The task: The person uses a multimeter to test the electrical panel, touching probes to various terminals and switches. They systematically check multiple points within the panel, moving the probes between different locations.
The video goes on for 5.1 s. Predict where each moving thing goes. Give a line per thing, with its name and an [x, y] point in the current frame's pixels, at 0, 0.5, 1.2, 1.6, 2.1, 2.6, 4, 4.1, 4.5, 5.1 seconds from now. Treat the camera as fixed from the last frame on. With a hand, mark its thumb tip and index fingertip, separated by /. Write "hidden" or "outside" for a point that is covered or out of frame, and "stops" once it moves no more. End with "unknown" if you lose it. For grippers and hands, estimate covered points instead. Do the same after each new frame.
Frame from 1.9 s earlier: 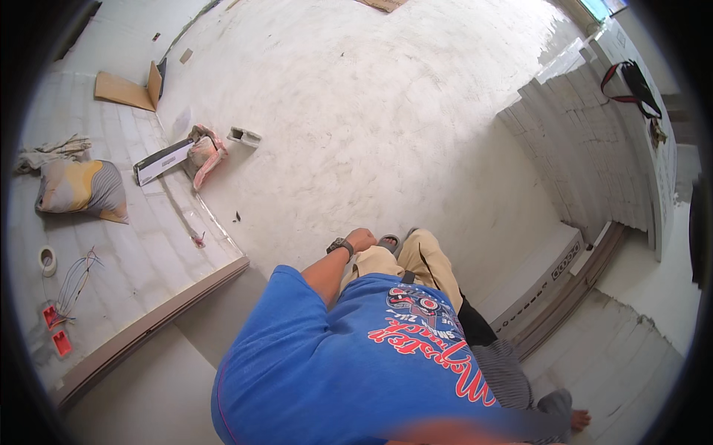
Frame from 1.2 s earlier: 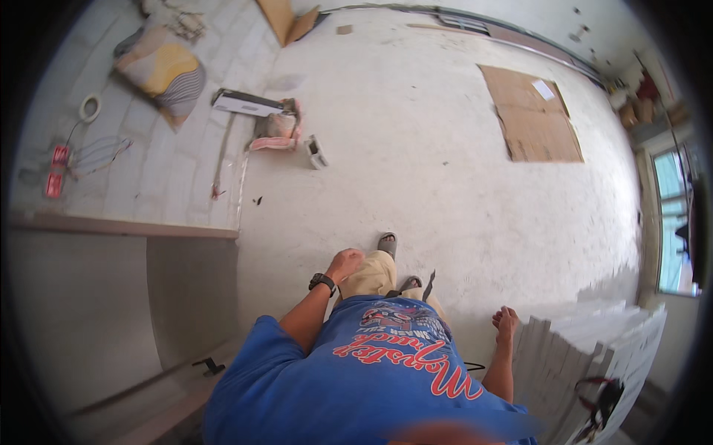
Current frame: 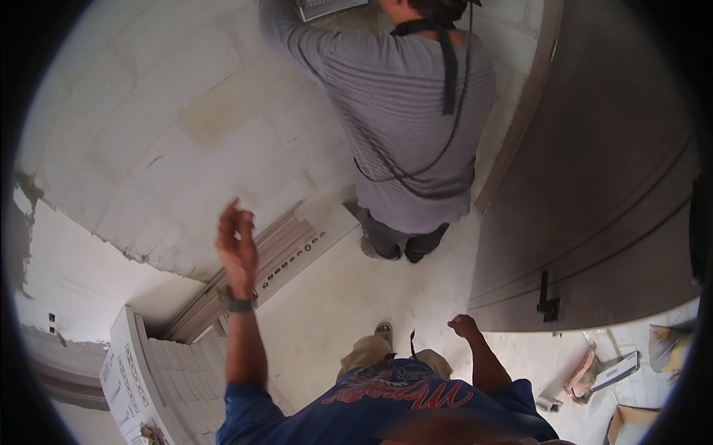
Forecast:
left hand: [245, 218]/[236, 202] outside outside outside outside outside [344, 18]/[344, 5] [348, 10]/outside [298, 187]/[330, 163] [366, 326]/[368, 312]
right hand: [444, 324]/[450, 325] [456, 311]/[458, 316] [449, 319]/[448, 324] [451, 308]/[451, 309] [470, 308]/[470, 312] [477, 304]/[475, 308] [442, 333]/[443, 338] [438, 331]/[438, 336] [427, 338]/[425, 340] [450, 354]/[448, 355]

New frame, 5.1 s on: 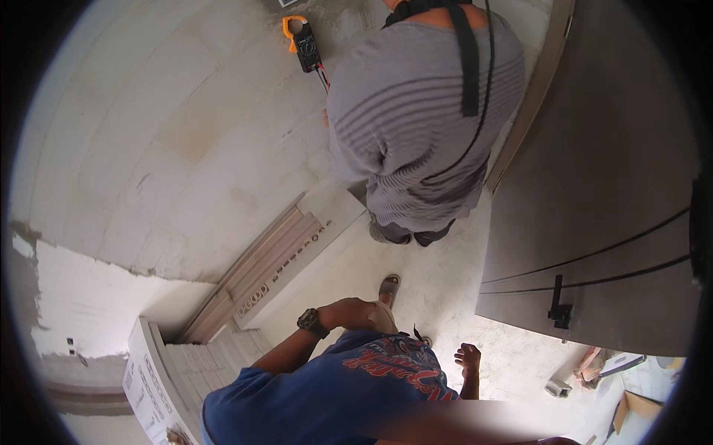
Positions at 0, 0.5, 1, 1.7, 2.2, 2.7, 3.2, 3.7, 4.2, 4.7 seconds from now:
left hand: [376, 329]/[378, 312] [404, 350]/[404, 332] [381, 318]/[381, 303] [193, 113]/[187, 96] [156, 10]/outside [164, 15]/[149, 6] [162, 17]/[152, 6] [176, 15]/[149, 9] [155, 22]/[146, 12] [162, 16]/[150, 7]
right hand: [462, 345]/[460, 345] [457, 354]/[457, 355] [454, 355]/[456, 357] [439, 303]/[438, 310] [454, 289]/[454, 294] [471, 288]/[472, 291] [465, 284]/[468, 284] [458, 285]/[462, 287] [463, 293]/[469, 293] [461, 292]/[466, 291]

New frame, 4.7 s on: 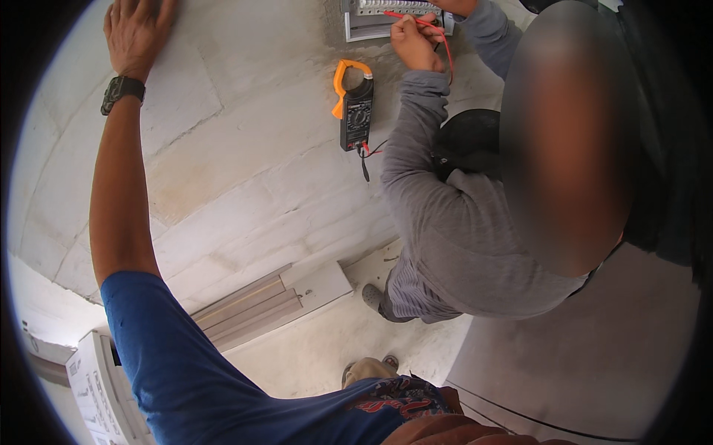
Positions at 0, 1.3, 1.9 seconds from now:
right hand: [427, 394]/[432, 394] [429, 397]/[433, 397] [415, 428]/[411, 431]

